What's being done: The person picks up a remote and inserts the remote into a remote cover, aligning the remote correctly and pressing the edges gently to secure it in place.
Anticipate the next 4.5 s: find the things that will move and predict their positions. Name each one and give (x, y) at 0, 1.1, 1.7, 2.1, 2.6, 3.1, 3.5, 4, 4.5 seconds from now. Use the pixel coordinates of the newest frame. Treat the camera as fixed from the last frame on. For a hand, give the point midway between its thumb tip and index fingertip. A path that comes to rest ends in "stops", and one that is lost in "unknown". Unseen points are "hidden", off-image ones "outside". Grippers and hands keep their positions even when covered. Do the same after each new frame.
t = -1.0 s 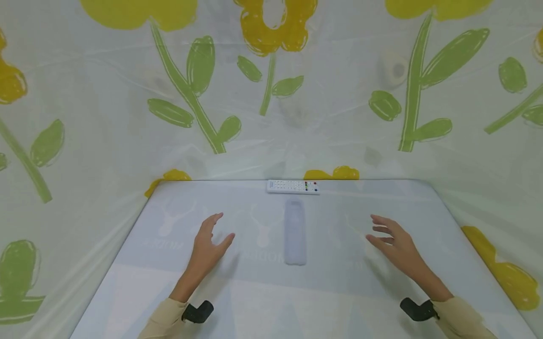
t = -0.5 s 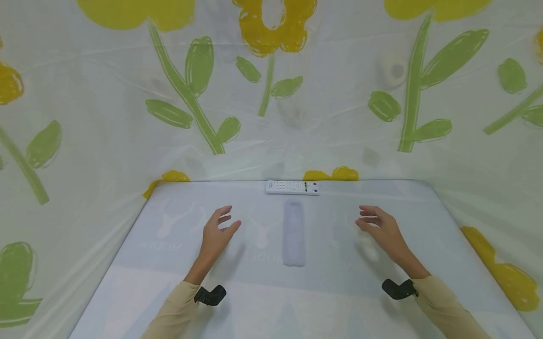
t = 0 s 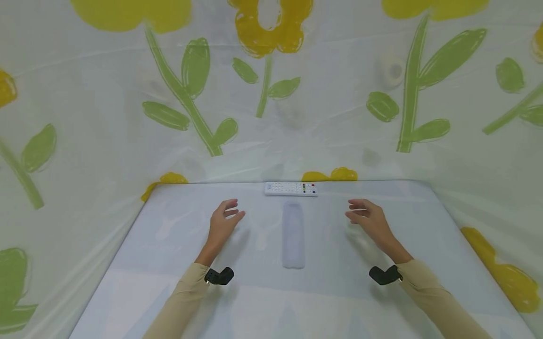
left hand: (238, 207) (253, 189) (261, 184) (267, 186) (265, 187) (265, 183) stops
right hand: (348, 208) (326, 192) (316, 186) (310, 186) (313, 189) (312, 185) (315, 183) stops

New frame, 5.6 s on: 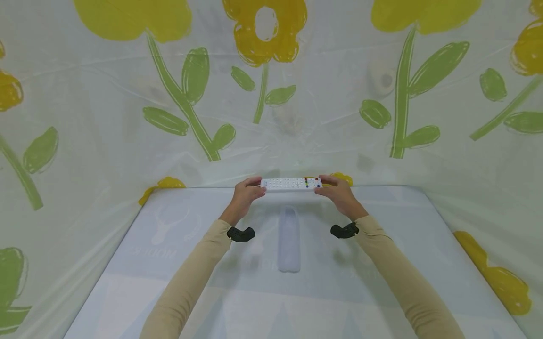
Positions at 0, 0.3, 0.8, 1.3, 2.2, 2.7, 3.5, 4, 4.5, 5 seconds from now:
left hand: (262, 184) (264, 185) (266, 189) (276, 197) (284, 191) (280, 188) (285, 187) (283, 178) (283, 171) (280, 170)
right hand: (316, 184) (316, 182) (317, 180) (315, 176) (304, 175) (302, 177) (295, 180) (292, 185) (293, 181) (295, 175)

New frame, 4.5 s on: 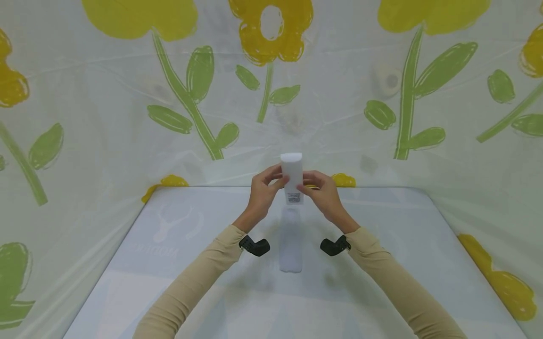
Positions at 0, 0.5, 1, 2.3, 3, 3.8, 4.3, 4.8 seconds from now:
white remote control: (293, 179) (294, 177) (294, 180) (294, 186) (296, 190) (293, 196) stops
left hand: (286, 171) (284, 169) (285, 173) (286, 180) (289, 186) (286, 193) stops
right hand: (297, 181) (298, 175) (300, 173) (298, 179) (300, 185) (297, 190) (296, 205) (294, 218)

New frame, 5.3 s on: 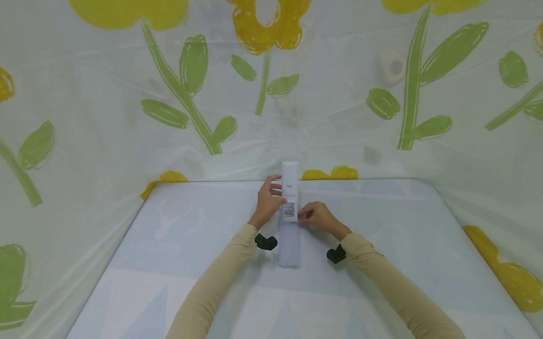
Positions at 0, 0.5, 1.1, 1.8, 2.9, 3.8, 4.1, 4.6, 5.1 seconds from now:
white remote control: (290, 192) (288, 192) (291, 193) (294, 187) (295, 180) (296, 176) stops
left hand: (281, 188) (280, 188) (285, 193) (285, 200) (286, 191) (284, 186) (284, 184) stops
right hand: (297, 220) (296, 222) (294, 204) (298, 191) (300, 185) (302, 185) (301, 184) stops

